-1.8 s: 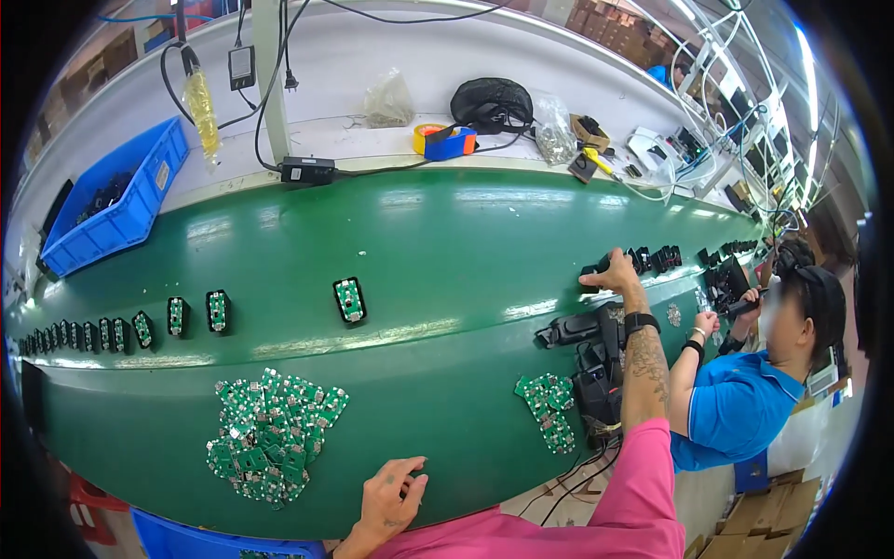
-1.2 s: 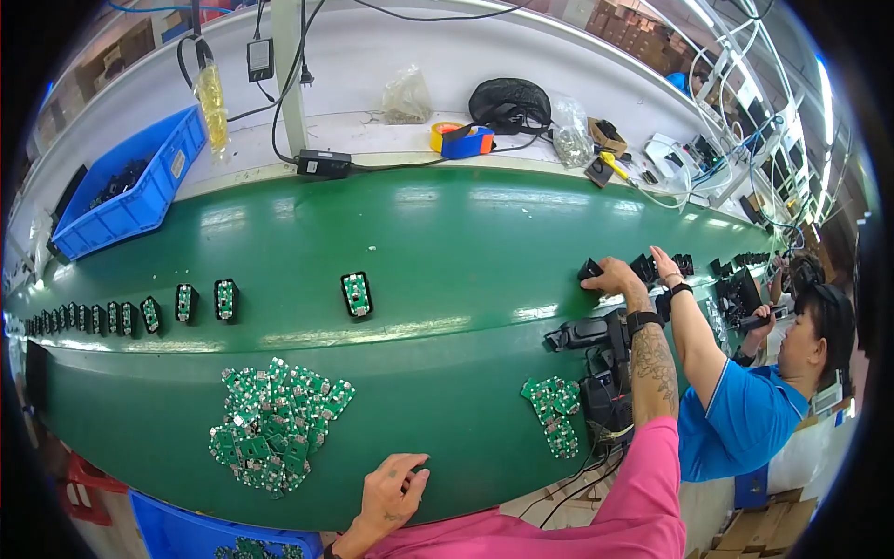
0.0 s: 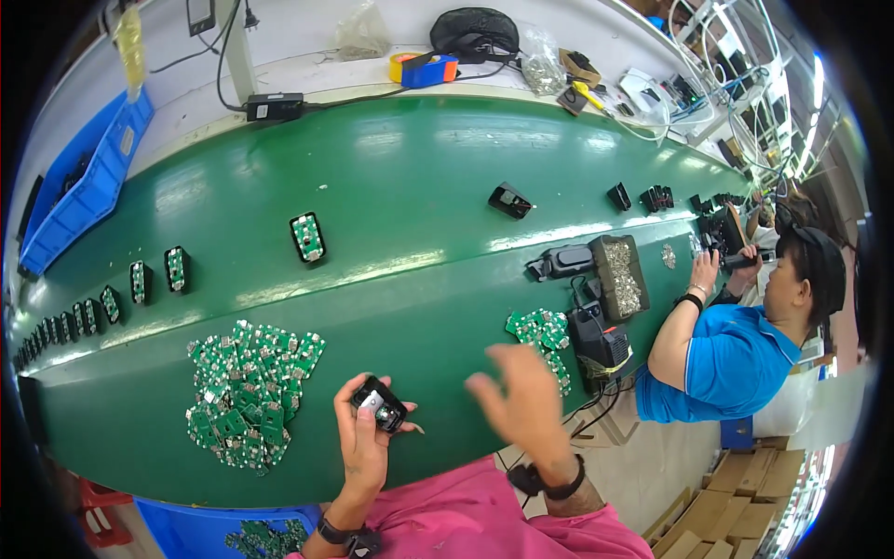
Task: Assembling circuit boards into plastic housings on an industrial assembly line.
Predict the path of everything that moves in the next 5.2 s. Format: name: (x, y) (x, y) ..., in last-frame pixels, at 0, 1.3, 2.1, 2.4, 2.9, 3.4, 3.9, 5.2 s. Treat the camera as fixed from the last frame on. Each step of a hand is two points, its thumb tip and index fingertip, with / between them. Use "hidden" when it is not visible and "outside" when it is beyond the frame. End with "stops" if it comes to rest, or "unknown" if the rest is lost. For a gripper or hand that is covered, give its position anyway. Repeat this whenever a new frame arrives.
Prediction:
black plastic housing: (379, 405) (404, 404) (395, 399) (395, 398) (417, 401) (420, 400) (406, 391) (354, 389)
green circuit board: hidden (451, 394) (429, 411) (431, 416) (421, 414) (424, 412) (414, 407) (365, 401)
left hand: (361, 406)/(361, 376) (416, 416)/(415, 400) (416, 419)/(422, 410) (415, 423)/(419, 405) (432, 433)/(409, 375) (420, 421)/(411, 375) (407, 413)/(395, 372) (361, 407)/(337, 371)
right hand: (475, 390)/(495, 357) (447, 402)/(447, 383) (443, 402)/(443, 390) (442, 403)/(444, 400) (432, 406)/(438, 397) (430, 419)/(422, 413) (435, 416)/(437, 414) (393, 405)/(401, 393)

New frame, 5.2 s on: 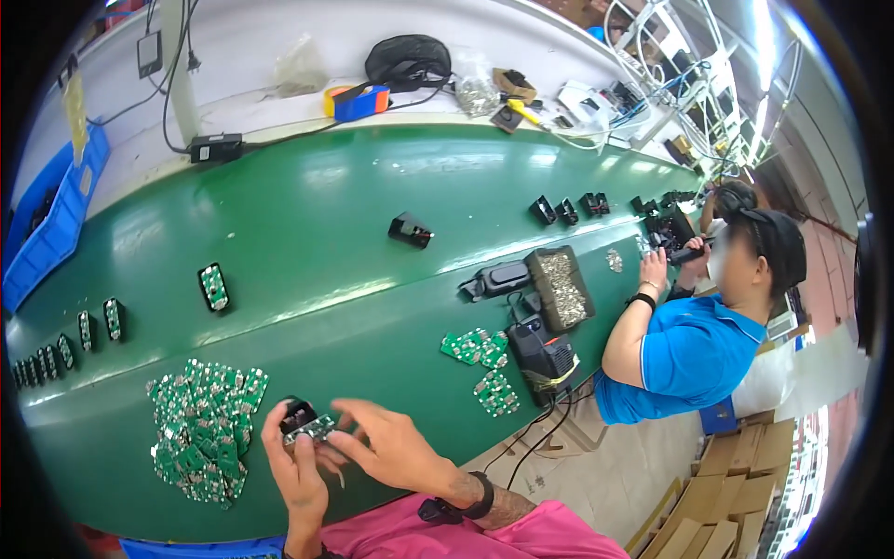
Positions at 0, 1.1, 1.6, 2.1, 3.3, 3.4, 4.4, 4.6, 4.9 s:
black plastic housing: (299, 419) (321, 422) (322, 416) (314, 425) (331, 429) (329, 429) (333, 436) (342, 432) (335, 421)
green circuit board: (310, 430) (324, 444) (327, 429) (316, 428) (334, 444) (333, 444) (335, 445) (335, 436) (335, 421)
left hand: (306, 437)/(282, 403) (328, 438)/(317, 413) (317, 439)/(309, 409) (314, 432)/(302, 403) (331, 442)/(320, 411) (329, 442)/(318, 411) (326, 439)/(319, 420) (335, 431)/(330, 414) (326, 423)/(321, 402)
right hand: (336, 432)/(344, 420) (332, 444)/(344, 444) (340, 432)/(348, 435) (330, 436)/(334, 411) (344, 449)/(356, 451) (345, 446)/(357, 448) (343, 438)/(333, 407) (353, 428)/(342, 400) (342, 416)/(335, 388)

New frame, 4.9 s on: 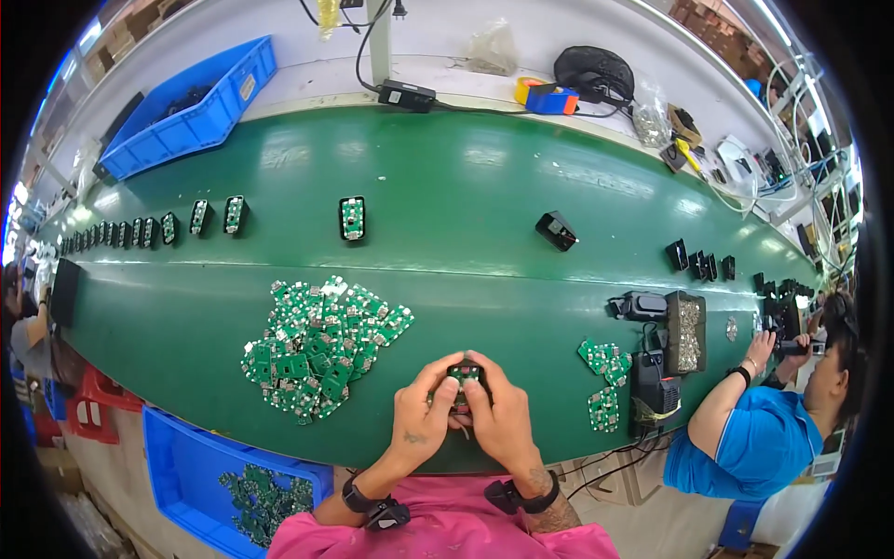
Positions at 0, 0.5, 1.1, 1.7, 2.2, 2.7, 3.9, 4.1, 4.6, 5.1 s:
black plastic housing: (465, 383) (454, 227) (428, 224) stops
black plastic housing: (556, 231) (556, 231) (483, 335) (477, 398) (457, 403) (451, 395) (459, 383) (464, 388) stops
green circuit board: (465, 383) (454, 226) (428, 223) stops
green circuit board: hidden hidden hidden hidden (611, 360) (512, 389) (478, 397) (474, 404) stops
left hand: (453, 382)/(456, 361) (452, 392)/(453, 376) (470, 403)/(443, 352) (459, 409)/(471, 383) (472, 416)/(466, 389) (478, 407)/(473, 402) (468, 405)/(470, 362) (473, 410)/(476, 366) (467, 410)/(471, 362) (468, 416)/(483, 368)
right hand: (473, 380)/(475, 354) (459, 228)/(469, 218) (490, 337)/(488, 340) (498, 404)/(505, 385) (614, 372)/(622, 358) (520, 403)/(523, 396) (492, 410)/(489, 396) (490, 408)/(486, 399) (488, 413)/(491, 411) (487, 419)/(489, 415)

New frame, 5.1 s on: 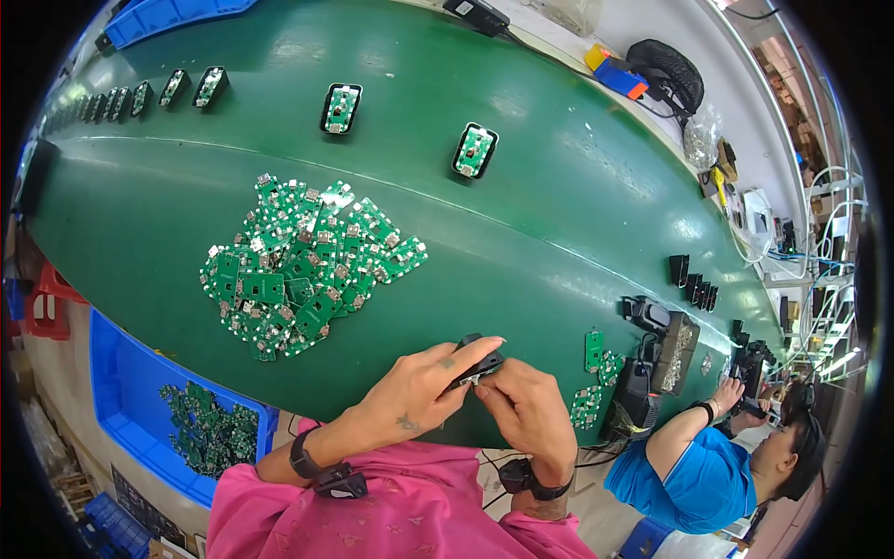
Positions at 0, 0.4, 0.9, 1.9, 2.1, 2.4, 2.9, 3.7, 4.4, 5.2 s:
black plastic housing: (476, 359) (477, 360) (468, 346) (467, 360) (473, 354) (478, 356) (473, 355) (423, 346) (220, 102) (221, 90)
black plastic housing: (677, 270) (677, 270) (677, 270) (677, 270) (677, 270) (677, 270) (677, 270) (677, 270) (677, 270) (519, 351)
green circuit board: (476, 377) (474, 381) (479, 374) (488, 362) (478, 370) (468, 370) (475, 352) (425, 346) (220, 102) (219, 90)
left hand: (462, 385)/(495, 337) (460, 385)/(496, 337) (460, 376)/(488, 328) (468, 373)/(490, 328) (470, 368)/(498, 328) (448, 357)/(476, 307) (460, 361)/(470, 321) (398, 328)/(413, 296) (219, 88)/(221, 78) (477, 402)/(480, 328)
right hand: (482, 392)/(484, 387) (480, 393)/(482, 391) (477, 374)/(479, 377) (502, 344)/(502, 362) (493, 354)/(498, 377) (476, 372)/(479, 383) (479, 358)/(490, 371) (446, 356)/(457, 318) (576, 330)/(579, 329) (495, 371)/(518, 336)

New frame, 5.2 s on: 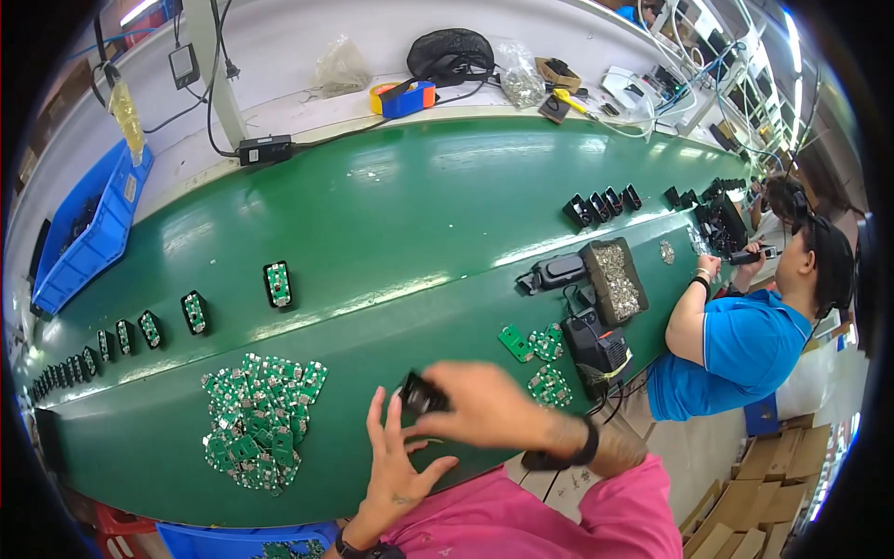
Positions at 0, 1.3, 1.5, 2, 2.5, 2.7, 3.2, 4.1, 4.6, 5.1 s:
black plastic housing: (422, 395) (386, 432) (386, 431) (393, 421) (398, 419) (402, 416) (397, 422) (386, 421) (406, 422) (408, 425)
green circuit board: (515, 344) (447, 377) (450, 384) (440, 422) (410, 426) (412, 420) (403, 430) (402, 433) (416, 436) (416, 438)
left hand: (435, 447)/(391, 395) (404, 436)/(404, 418) (407, 435)/(408, 426) (409, 431)/(420, 421) (404, 440)/(389, 389) (405, 442)/(387, 387) (409, 445)/(398, 394) (398, 444)/(376, 393) (406, 446)/(396, 396) (407, 448)/(398, 401)
right hand: (423, 418)/(432, 380) (450, 404)/(456, 353) (446, 403)/(450, 362) (461, 409)/(455, 413) (430, 420)/(431, 431) (431, 416)/(432, 427) (426, 420)/(428, 419) (419, 440)/(424, 438) (429, 445)/(433, 442) (427, 447)/(431, 443)

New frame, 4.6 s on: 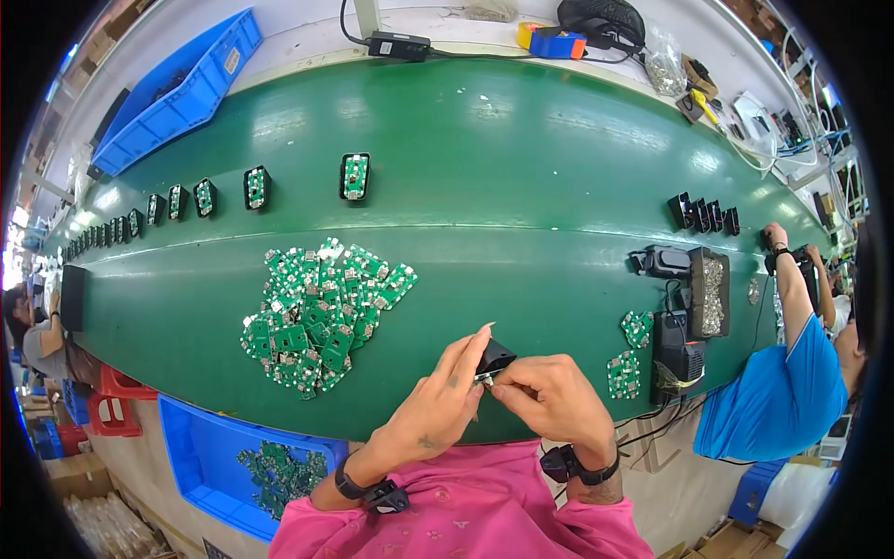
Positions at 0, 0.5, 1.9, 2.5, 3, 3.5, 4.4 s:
black plastic housing: (493, 359) (495, 364) (482, 346) (481, 354) (472, 359) (462, 356) (410, 350)
green circuit board: (486, 377) (488, 383) (486, 373) (483, 368) (470, 362) (461, 357) (409, 353)
left hand: (471, 385)/(483, 328) (471, 388)/(483, 334) (464, 370)/(463, 331) (459, 375)/(469, 339) (459, 355)/(460, 331) (457, 354)/(457, 330) (403, 344)/(408, 316)
right hand: (499, 392)/(503, 390) (495, 393)/(499, 391) (478, 376)/(485, 382) (488, 369)/(502, 381) (477, 355)/(482, 326) (478, 354)/(475, 321) (427, 353)/(429, 319)

